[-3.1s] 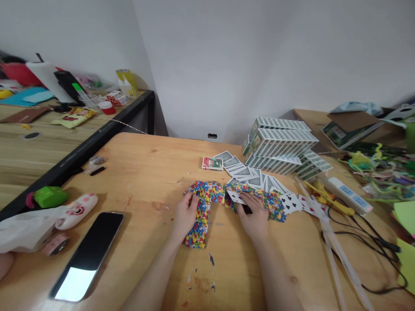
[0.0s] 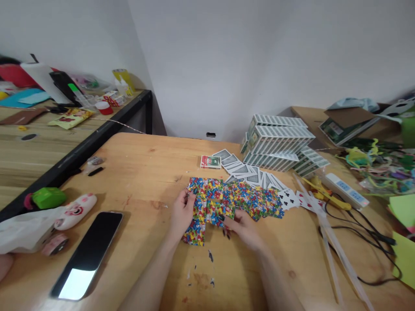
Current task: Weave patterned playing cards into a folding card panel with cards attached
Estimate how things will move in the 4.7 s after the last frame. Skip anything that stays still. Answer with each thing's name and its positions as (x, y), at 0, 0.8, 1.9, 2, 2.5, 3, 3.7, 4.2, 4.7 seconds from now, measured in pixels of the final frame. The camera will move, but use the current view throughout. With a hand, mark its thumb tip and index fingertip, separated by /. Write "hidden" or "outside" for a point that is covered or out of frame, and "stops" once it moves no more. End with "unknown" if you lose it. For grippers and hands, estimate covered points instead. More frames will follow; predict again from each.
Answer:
woven multicolored card panel: (200, 208) (205, 212) (206, 215) (206, 216) (207, 211) (209, 212) stops
left hand: (195, 194)/(196, 197) (207, 201)/(203, 191) (210, 203)/(205, 191) (211, 203)/(206, 192) (208, 200)/(206, 192) (213, 203)/(209, 193) (219, 212)/(219, 203) (217, 209)/(215, 200) (216, 208)/(215, 200)
right hand: (222, 216)/(221, 225) (222, 212)/(231, 231) (220, 216)/(220, 239) (220, 216)/(222, 239) (226, 208)/(223, 208) (220, 213)/(220, 212) (222, 216)/(225, 216) stops

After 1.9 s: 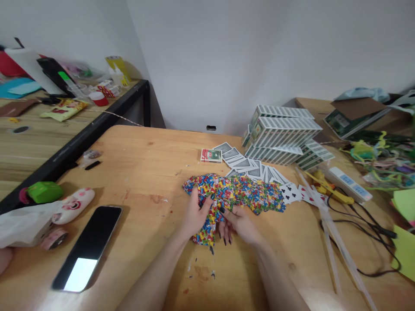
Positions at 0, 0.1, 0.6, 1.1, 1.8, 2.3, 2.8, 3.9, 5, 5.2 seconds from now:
woven multicolored card panel: (206, 210) (207, 210) (207, 206) (209, 207) (210, 209) (211, 208) (211, 208) (206, 199) (204, 195) (205, 195)
left hand: (210, 197)/(205, 186) (211, 197)/(206, 186) (208, 194)/(206, 186) (213, 198)/(209, 187) (219, 207)/(219, 198) (217, 203)/(216, 194) (217, 203)/(215, 195) (207, 195)/(204, 191) (204, 193)/(198, 184) (204, 193)/(199, 184)
right hand: (220, 210)/(221, 233) (220, 211)/(222, 233) (227, 203)/(224, 202) (221, 208)/(221, 207) (223, 210)/(226, 211) (224, 209)/(227, 208) (225, 209)/(227, 208) (244, 194)/(242, 192) (243, 192)/(250, 185) (227, 203)/(227, 202)

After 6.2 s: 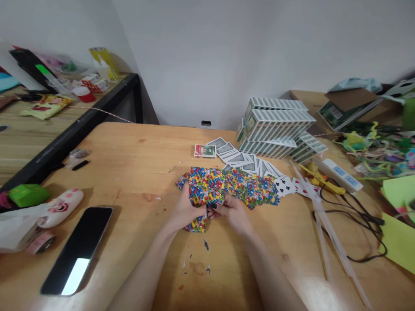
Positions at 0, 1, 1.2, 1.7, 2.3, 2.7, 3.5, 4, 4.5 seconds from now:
woven multicolored card panel: (204, 195) (202, 194) (203, 194) (204, 194) (196, 185) (196, 185) (190, 170) (193, 173) (196, 177)
multicolored patterned playing card: hidden hidden hidden hidden (240, 186) (240, 186) (227, 184) (213, 193) (209, 201)
left hand: (206, 206)/(199, 183) (204, 201)/(197, 181) (204, 201)/(199, 182) (205, 200)/(201, 183) (199, 191)/(194, 182) (195, 189)/(190, 182) (191, 187)/(189, 178) (187, 184)/(185, 175) (187, 184)/(186, 175)
right hand: (212, 207)/(215, 207) (227, 195)/(222, 198) (223, 197)/(218, 199) (222, 196)/(218, 192) (234, 188)/(248, 176) (235, 189)/(248, 175) (228, 195)/(241, 176) (216, 206)/(220, 187) (216, 203)/(218, 191)

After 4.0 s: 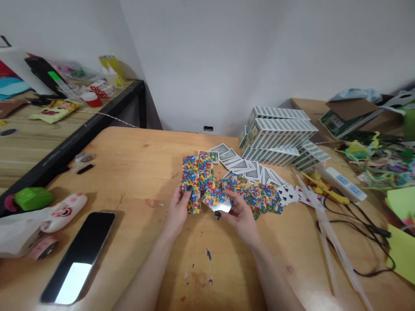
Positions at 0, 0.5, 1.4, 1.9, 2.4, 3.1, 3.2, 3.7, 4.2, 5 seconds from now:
woven multicolored card panel: (197, 179) (200, 184) (202, 186) (204, 188) (207, 189) (208, 189) (208, 189) (200, 185) (175, 181) (183, 182)
multicolored patterned playing card: (217, 200) (213, 208) (211, 206) (212, 208) (215, 210) (215, 210) (215, 210) hidden hidden hidden
multicolored patterned playing card: hidden hidden hidden hidden hidden hidden hidden hidden (204, 185) (200, 215)
left hand: (191, 190)/(189, 181) (191, 191)/(190, 182) (192, 192)/(189, 182) (194, 193)/(191, 183) (197, 195)/(193, 183) (199, 196)/(195, 183) (198, 195)/(194, 182) (188, 191)/(188, 183) (159, 184)/(162, 183) (170, 185)/(171, 180)
right hand: (220, 213)/(223, 194) (220, 211)/(222, 198) (221, 205)/(223, 210) (220, 206)/(222, 211) (216, 209)/(219, 215) (215, 210)/(217, 215) (215, 211)/(218, 216) (235, 200)/(229, 215) (212, 198)/(213, 188) (194, 227)/(193, 211)

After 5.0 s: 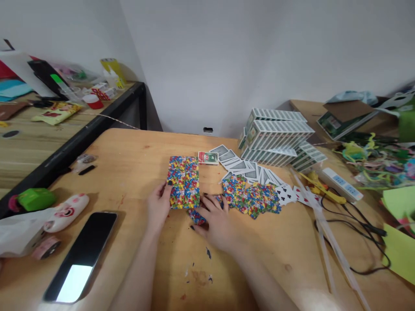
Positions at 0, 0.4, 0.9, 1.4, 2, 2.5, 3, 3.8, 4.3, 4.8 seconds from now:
multicolored patterned playing card: (200, 215) (207, 227) (206, 211) (203, 203) (200, 199) (202, 198) (203, 200) (208, 206) stops
multicolored patterned playing card: hidden hidden hidden (246, 190) (240, 189) (227, 194) (221, 202) (221, 207) stops
left hand: (170, 185)/(171, 181) (177, 189)/(173, 182) (207, 207)/(210, 202) (202, 203)/(201, 193) (199, 199)/(196, 190) (200, 199)/(197, 190) (196, 196)/(196, 191) (200, 200)/(202, 194) stops
right hand: (194, 227)/(193, 211) (205, 241)/(202, 217) (199, 225)/(208, 196) (231, 190)/(243, 177) (249, 182)/(250, 184) (233, 197)/(239, 196) (226, 203)/(232, 209) (224, 210)/(223, 213) (220, 210)/(226, 216) (223, 207)/(224, 216)

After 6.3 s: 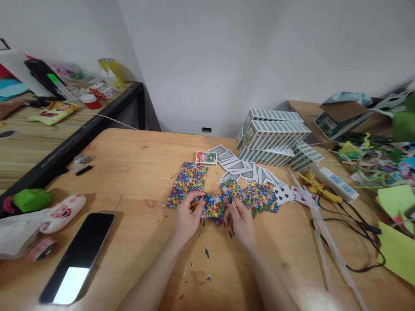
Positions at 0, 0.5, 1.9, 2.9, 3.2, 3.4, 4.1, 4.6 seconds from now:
multicolored patterned playing card: (209, 206) (200, 201) (203, 207) (210, 213) (210, 214) (211, 214) (207, 207) (200, 198)
multicolored patterned playing card: hidden (224, 207) (223, 212) (221, 218) (221, 218) (222, 217) (227, 205) (222, 203)
left hand: (203, 200)/(204, 195) (187, 193)/(197, 189) (196, 198)/(199, 195) (206, 204)/(209, 206) (209, 205)/(211, 206) (210, 206)/(211, 207) (204, 203)/(210, 205) (204, 200)/(201, 196)
right hand: (229, 202)/(224, 208) (220, 214)/(222, 194) (221, 222)/(218, 198) (220, 232)/(216, 209) (217, 230)/(216, 209) (214, 230)/(216, 209) (226, 208)/(232, 200) (237, 202)/(234, 196)

